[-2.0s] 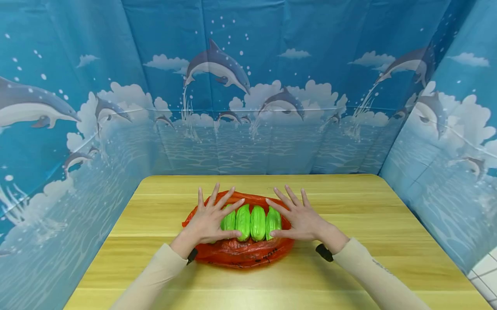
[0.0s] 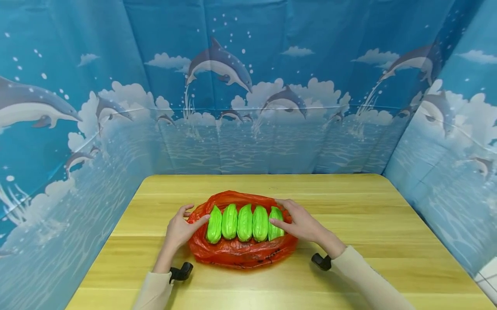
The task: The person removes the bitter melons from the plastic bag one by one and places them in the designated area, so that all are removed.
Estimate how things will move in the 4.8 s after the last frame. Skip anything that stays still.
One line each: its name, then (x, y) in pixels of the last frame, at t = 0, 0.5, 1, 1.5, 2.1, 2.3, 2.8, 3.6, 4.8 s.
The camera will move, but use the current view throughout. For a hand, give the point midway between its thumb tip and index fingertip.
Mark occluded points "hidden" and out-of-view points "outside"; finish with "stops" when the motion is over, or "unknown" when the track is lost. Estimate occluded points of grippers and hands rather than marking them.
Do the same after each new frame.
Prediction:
left hand: (209, 210) (208, 217) (207, 220) stops

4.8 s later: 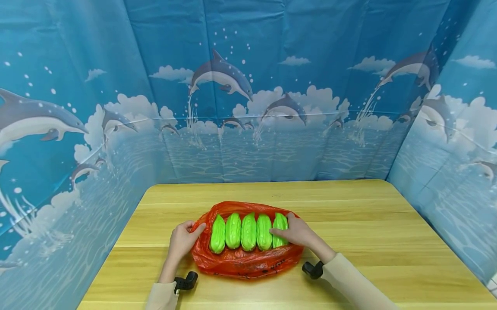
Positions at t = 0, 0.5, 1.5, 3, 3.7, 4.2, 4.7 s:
green bitter melon: (280, 230) (281, 229) (281, 228) (280, 225) (282, 222) (284, 220) (288, 219)
right hand: (287, 223) (286, 220) (287, 219) (284, 215) (285, 211) (289, 209) (293, 207)

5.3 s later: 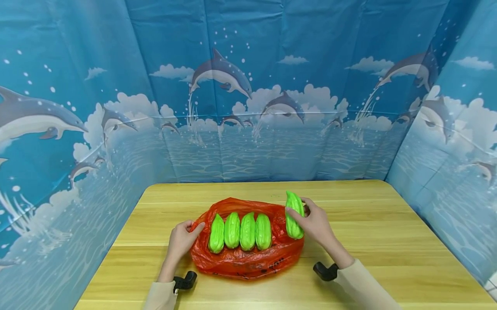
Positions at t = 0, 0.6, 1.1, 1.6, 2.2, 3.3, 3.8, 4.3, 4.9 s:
green bitter melon: (294, 215) (301, 215) (308, 216) (313, 217) (318, 221) (320, 228) (321, 230) stops
right hand: (299, 204) (306, 203) (314, 204) (319, 205) (324, 210) (326, 217) (327, 219) stops

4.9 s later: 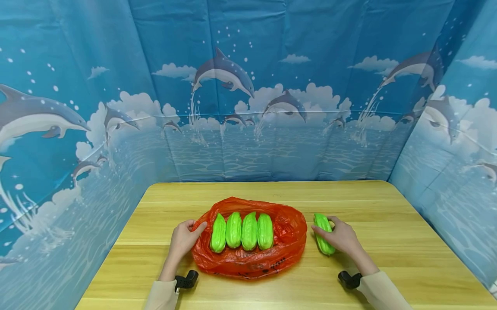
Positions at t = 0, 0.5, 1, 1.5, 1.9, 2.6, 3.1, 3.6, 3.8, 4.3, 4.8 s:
right hand: (328, 222) (328, 222) (328, 223) (328, 223) (329, 223) (329, 223) (331, 218) (331, 210) (330, 208) (320, 203) (305, 204)

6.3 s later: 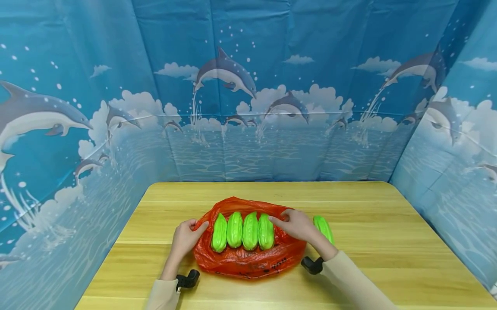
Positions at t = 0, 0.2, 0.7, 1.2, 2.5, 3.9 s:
right hand: (282, 218) (281, 219) (279, 220) (276, 223) (272, 224) (274, 220)

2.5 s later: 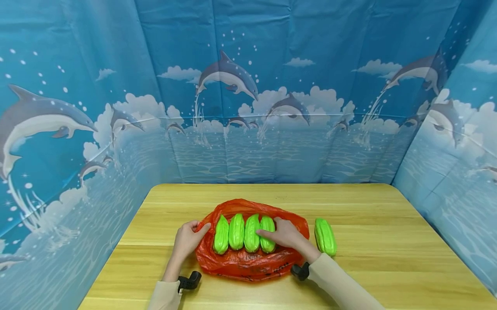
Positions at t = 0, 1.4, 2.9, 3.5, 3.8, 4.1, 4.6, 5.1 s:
green bitter melon: (267, 234) (269, 232) (268, 230) (269, 227) (270, 224) (271, 222) (278, 216) (285, 213)
right hand: (274, 225) (276, 222) (274, 222) (274, 220) (275, 216) (277, 213) (284, 208) (292, 204)

